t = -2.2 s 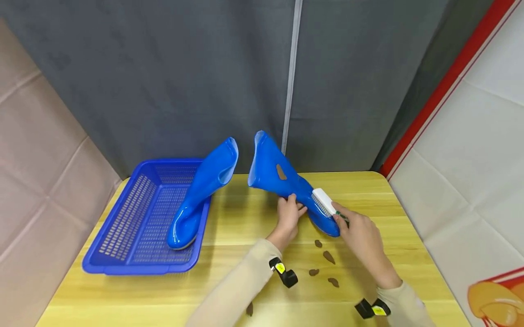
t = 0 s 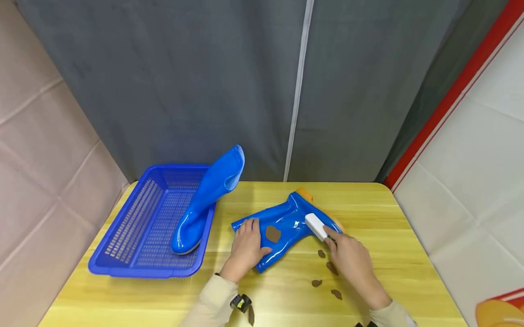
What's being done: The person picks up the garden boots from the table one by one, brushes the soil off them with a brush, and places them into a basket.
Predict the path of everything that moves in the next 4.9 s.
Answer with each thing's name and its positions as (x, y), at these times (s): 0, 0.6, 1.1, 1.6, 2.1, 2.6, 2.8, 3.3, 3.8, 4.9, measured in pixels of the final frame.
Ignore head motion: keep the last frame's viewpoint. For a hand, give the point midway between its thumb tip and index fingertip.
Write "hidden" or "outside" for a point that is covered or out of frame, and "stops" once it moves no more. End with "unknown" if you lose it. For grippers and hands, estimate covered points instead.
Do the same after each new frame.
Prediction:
white brush with green handle: (318, 228) (312, 228) (308, 226) (283, 237) (295, 250) (285, 233) (284, 237) (292, 248) (285, 230) (291, 243)
right hand: (326, 235) (319, 233) (314, 234) (290, 244) (302, 258) (294, 239) (292, 244) (304, 260) (294, 239) (301, 252)

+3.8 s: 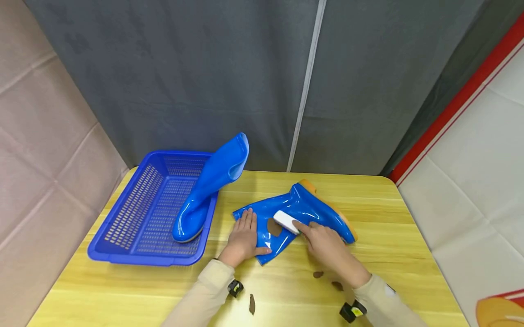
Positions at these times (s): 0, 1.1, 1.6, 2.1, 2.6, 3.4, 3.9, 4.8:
white brush with green handle: (288, 223) (294, 236) (280, 230) (292, 240) (298, 238) (293, 242) (284, 223) (293, 243)
right hand: (296, 232) (303, 245) (290, 238) (302, 250) (308, 245) (302, 250) (294, 235) (304, 252)

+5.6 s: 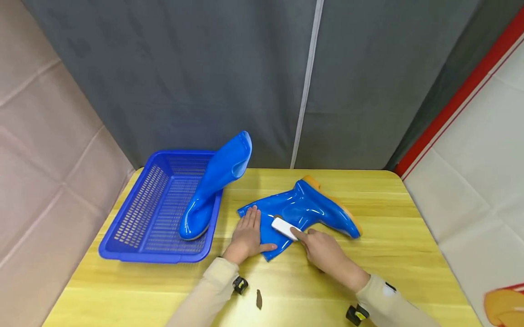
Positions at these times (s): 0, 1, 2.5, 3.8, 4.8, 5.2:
white brush with green handle: (287, 229) (300, 236) (282, 218) (286, 218) (283, 214) (296, 236)
right hand: (296, 237) (313, 243) (292, 228) (295, 227) (291, 222) (305, 244)

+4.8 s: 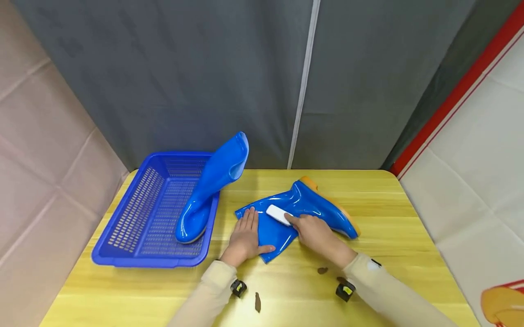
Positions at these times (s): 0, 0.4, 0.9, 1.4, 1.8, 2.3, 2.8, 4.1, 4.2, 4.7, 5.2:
white brush with green handle: (281, 215) (294, 238) (293, 229) (284, 218) (291, 234) (299, 214) (294, 228) (286, 219) (288, 224) (302, 241) (302, 214)
right hand: (289, 223) (304, 245) (302, 237) (292, 225) (301, 242) (308, 221) (304, 235) (293, 225) (297, 230) (315, 249) (314, 224)

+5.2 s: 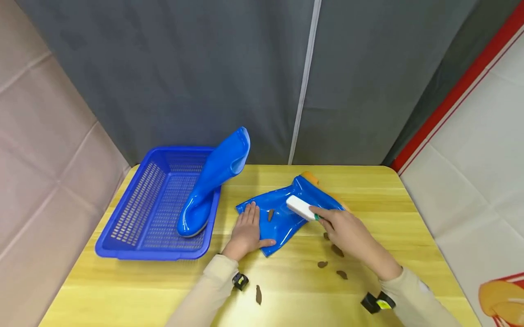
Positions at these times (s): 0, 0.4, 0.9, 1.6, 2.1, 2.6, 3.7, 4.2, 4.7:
white brush with green handle: (302, 209) (274, 206) (287, 226) (271, 210) (285, 228) (303, 238) (310, 247) (306, 236) (308, 223)
right hand: (314, 219) (283, 210) (297, 232) (281, 213) (295, 232) (315, 238) (323, 249) (320, 240) (319, 230)

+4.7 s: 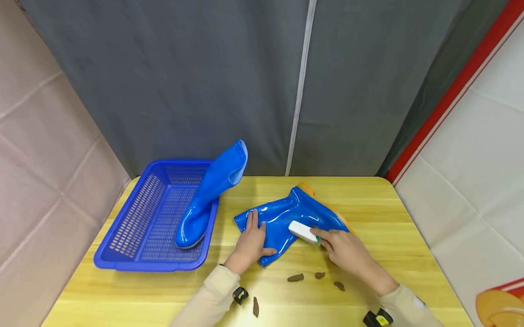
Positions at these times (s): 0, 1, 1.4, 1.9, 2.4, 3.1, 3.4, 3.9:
blue rubber boot: (290, 218) (289, 217) (288, 215) (290, 207) (291, 191) (289, 193) (292, 196) (289, 190)
white brush with green handle: (305, 233) (306, 229) (308, 225) (319, 215) (323, 204) (312, 210) (310, 218) (307, 215)
left hand: (271, 240) (278, 243) (275, 248) (277, 215) (284, 180) (300, 173) (308, 183) (300, 165)
right hand: (316, 239) (316, 235) (319, 233) (332, 225) (334, 215) (322, 221) (321, 228) (316, 224)

